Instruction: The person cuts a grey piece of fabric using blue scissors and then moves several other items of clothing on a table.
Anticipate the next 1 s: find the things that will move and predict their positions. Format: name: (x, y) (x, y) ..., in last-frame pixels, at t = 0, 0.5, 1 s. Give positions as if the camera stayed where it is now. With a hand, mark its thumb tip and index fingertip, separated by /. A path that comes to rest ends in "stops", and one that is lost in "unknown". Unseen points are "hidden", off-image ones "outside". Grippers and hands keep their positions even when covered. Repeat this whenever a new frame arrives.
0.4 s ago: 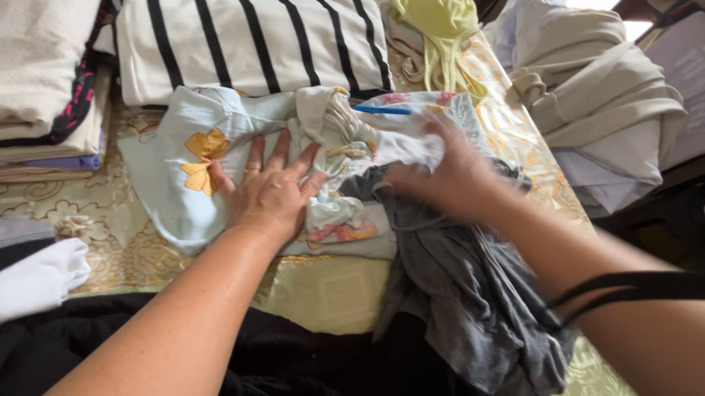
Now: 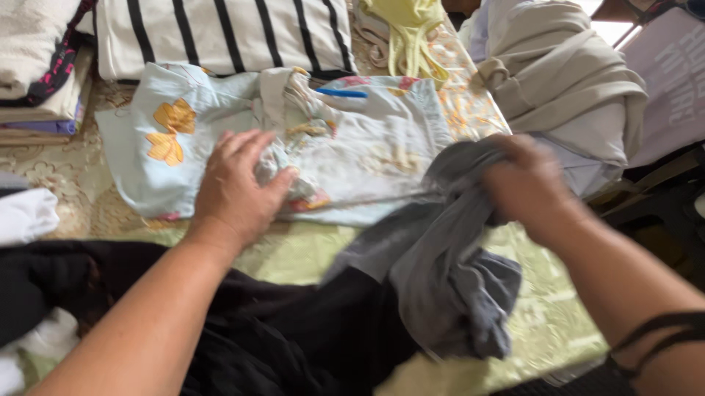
grey garment: (452, 251) (353, 194) (423, 179)
black garment: (253, 324) (117, 296) (239, 251)
left hand: (294, 174)/(267, 134) (300, 230)/(302, 202) (267, 248)/(261, 222)
right hand: (490, 175)/(481, 149) (513, 139)/(512, 125) (397, 241)/(392, 187)

